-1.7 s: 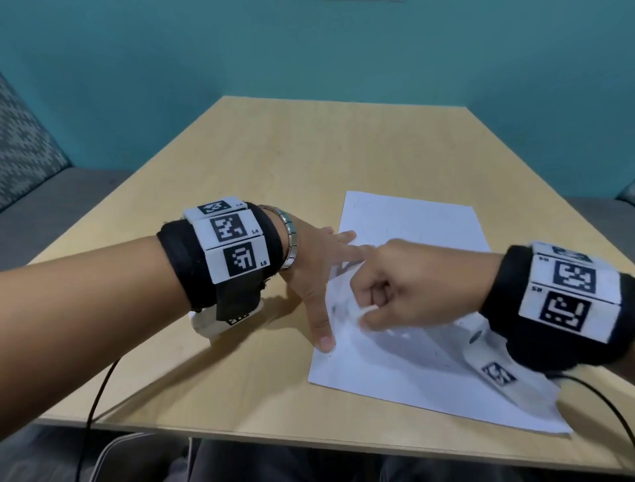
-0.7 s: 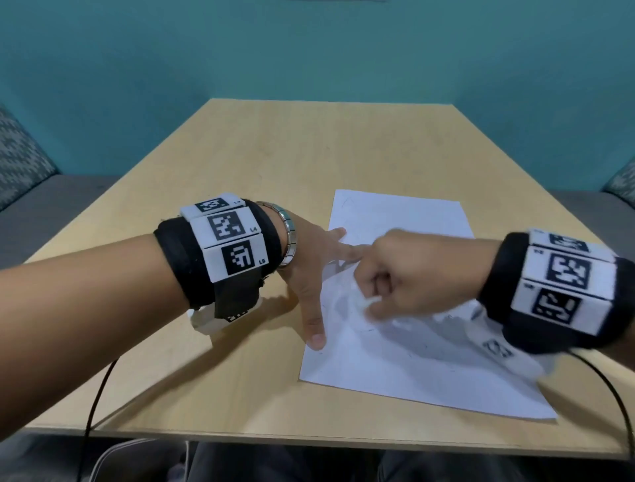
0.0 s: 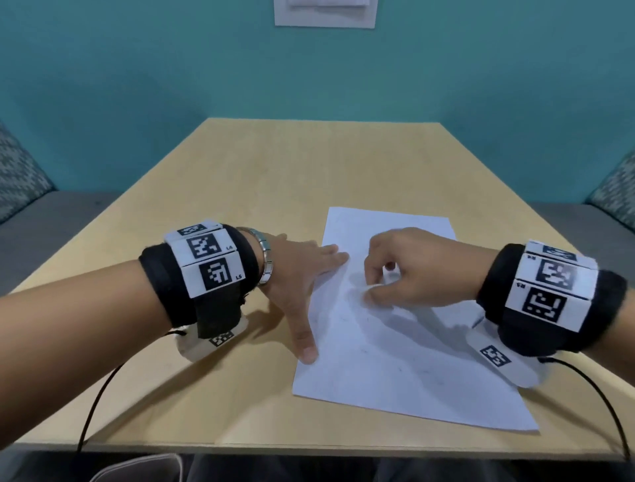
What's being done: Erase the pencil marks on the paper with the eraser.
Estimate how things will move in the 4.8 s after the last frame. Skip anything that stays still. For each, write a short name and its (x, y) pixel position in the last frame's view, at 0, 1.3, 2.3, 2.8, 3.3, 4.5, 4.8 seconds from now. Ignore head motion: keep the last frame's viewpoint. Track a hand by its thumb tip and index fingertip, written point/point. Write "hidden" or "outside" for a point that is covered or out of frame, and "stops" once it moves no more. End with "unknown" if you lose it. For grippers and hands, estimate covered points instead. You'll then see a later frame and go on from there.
white sheet of paper: (400, 295) (411, 313) (412, 319) stops
small white eraser: (375, 287) (342, 279) (349, 294) (359, 272) hidden hidden hidden
left hand: (315, 361)/(347, 256) (344, 345)/(361, 269) (343, 346)/(362, 269) (342, 344)/(369, 259) (342, 344)/(371, 261) (347, 347)/(381, 260) (370, 357)/(373, 275)
right hand: (366, 296)/(381, 296) (343, 286)/(356, 285) (355, 296)/(368, 294) (366, 280)/(381, 278) (372, 290)/(386, 286) (395, 290)/(413, 287) (396, 289)/(413, 285)

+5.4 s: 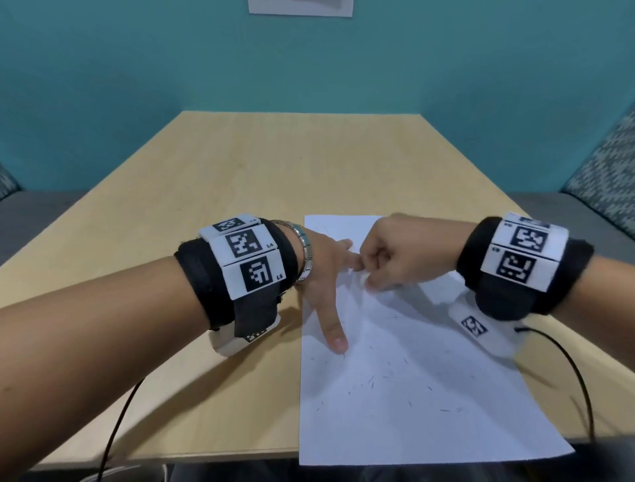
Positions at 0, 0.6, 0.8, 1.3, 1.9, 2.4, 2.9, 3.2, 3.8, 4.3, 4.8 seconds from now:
small white eraser: (364, 278) (376, 270) (369, 310) (371, 303) (369, 316) hidden hidden hidden hidden hidden hidden
left hand: (347, 351)/(374, 265) (346, 351)/(380, 264) (345, 352)/(380, 271) (340, 349)/(383, 265) (335, 347)/(380, 265) (337, 348)/(381, 255) (336, 348)/(378, 254) (336, 348)/(380, 254) (336, 348)/(380, 252) (331, 349)/(378, 252) (394, 348)/(409, 257)
right hand: (368, 284)/(385, 283) (380, 277)/(398, 275) (372, 311)/(388, 307) (378, 305)/(396, 302) (376, 315)/(394, 313) (390, 285)/(405, 284) (395, 288)/(408, 286) (396, 293)/(413, 290) (405, 290)/(418, 287) (404, 276)/(420, 275) (414, 281)/(427, 280)

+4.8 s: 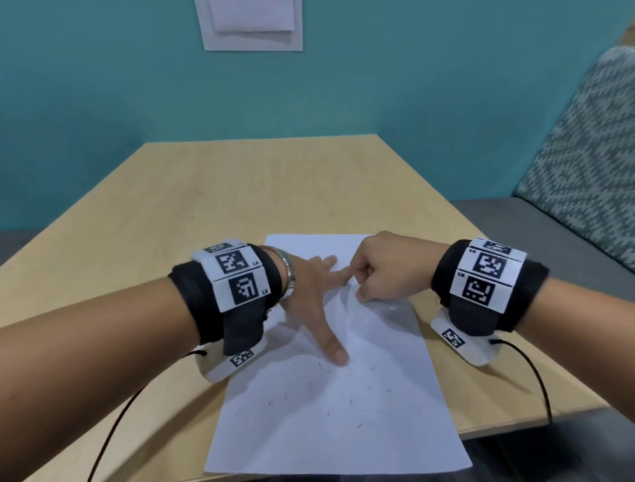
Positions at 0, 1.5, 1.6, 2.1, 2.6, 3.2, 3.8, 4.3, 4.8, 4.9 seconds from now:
small white eraser: hidden (372, 314) (375, 321) (377, 312) (377, 294) (382, 302) (390, 328) (395, 329) (385, 321) (384, 320)
left hand: (344, 360)/(359, 271) (345, 360)/(370, 285) (345, 362)/(372, 287) (345, 365)/(372, 283) (347, 367)/(371, 285) (345, 362)/(372, 280) (345, 363)/(378, 278) (344, 363)/(379, 274) (346, 361)/(376, 277) (344, 360)/(376, 270)
right hand: (363, 294)/(375, 291) (363, 314)/(373, 310) (365, 322)/(376, 318) (369, 312)/(377, 311) (369, 295)/(376, 294) (373, 305)/(383, 303) (377, 320)/(394, 314) (381, 324)/(397, 319) (371, 319)/(386, 318) (373, 320)/(386, 318)

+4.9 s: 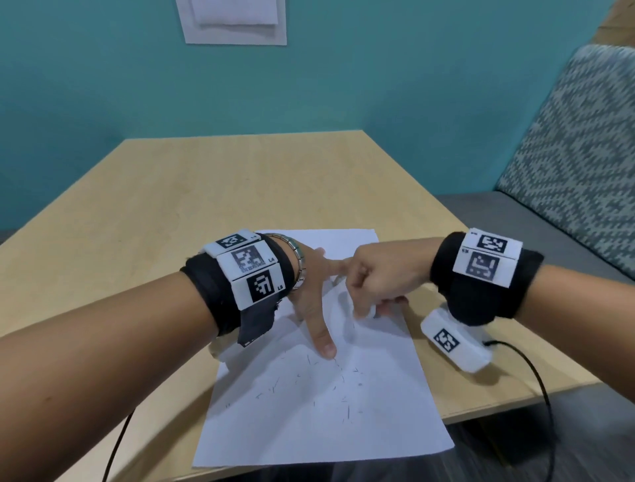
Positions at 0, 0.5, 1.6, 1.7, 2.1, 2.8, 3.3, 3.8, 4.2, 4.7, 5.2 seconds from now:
small white eraser: (371, 312) (349, 297) hidden hidden hidden hidden hidden hidden hidden hidden hidden
left hand: (333, 353)/(363, 264) (336, 358)/(348, 275) (276, 327)/(285, 256) (277, 327)/(289, 270) (277, 327)/(289, 267) (279, 330)/(285, 263) (278, 331)/(284, 250) (277, 332)/(281, 255) (279, 327)/(287, 249) (277, 327)/(282, 257) (283, 330)/(296, 251)
right hand: (360, 312)/(373, 310) (344, 294)/(354, 292) (274, 269)/(286, 269) (269, 289)/(280, 287) (275, 280)/(284, 276) (276, 273)/(285, 268) (286, 277)/(297, 272) (285, 296)/(295, 290) (296, 275)/(305, 271) (290, 280)/(299, 277) (313, 271)/(324, 266)

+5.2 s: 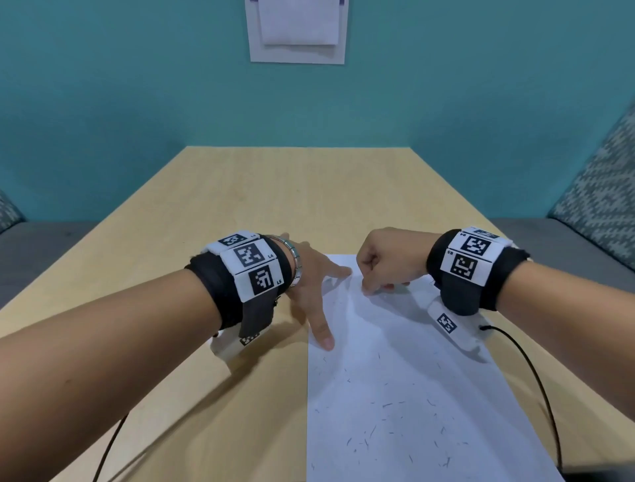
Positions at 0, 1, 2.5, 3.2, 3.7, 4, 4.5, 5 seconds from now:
left hand: (342, 349)/(351, 268) (352, 346)/(357, 270) (353, 343)/(371, 272) (355, 343)/(371, 268) (355, 348)/(380, 278) (362, 344)/(380, 266) (374, 348)/(385, 267) (374, 348)/(388, 271)
right hand: (369, 290)/(380, 287) (365, 287)/(376, 284) (380, 301)/(394, 296) (386, 296)/(401, 291) (387, 317)/(398, 312) (395, 284)/(408, 280) (396, 287)/(409, 285) (394, 307)/(411, 303)

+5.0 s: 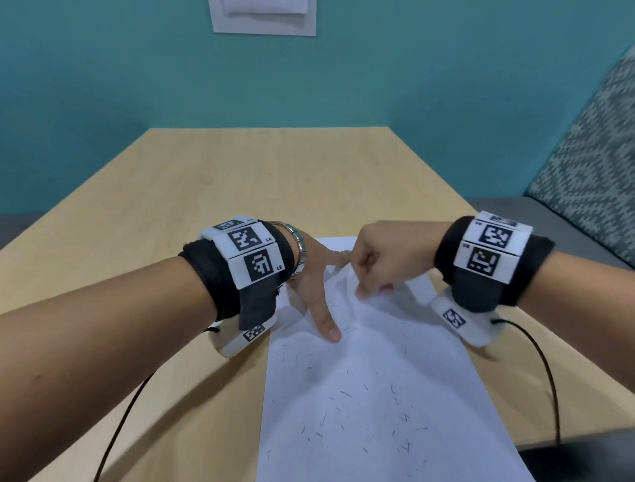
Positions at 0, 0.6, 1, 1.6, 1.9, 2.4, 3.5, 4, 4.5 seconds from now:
left hand: (340, 335)/(358, 253) (341, 336)/(353, 250) (340, 334)/(354, 249) (324, 349)/(342, 254) (363, 338)/(363, 250) (365, 341)/(372, 261) (366, 343)/(370, 256) (365, 342)/(372, 269) (368, 344)/(376, 258)
right hand: (364, 290)/(380, 286) (369, 298)/(387, 292) (373, 270)/(386, 263) (376, 269)/(390, 269) (381, 270)/(393, 273) (377, 289)/(389, 289) (385, 269)/(396, 268) (371, 309)/(384, 305) (391, 274)/(405, 271)

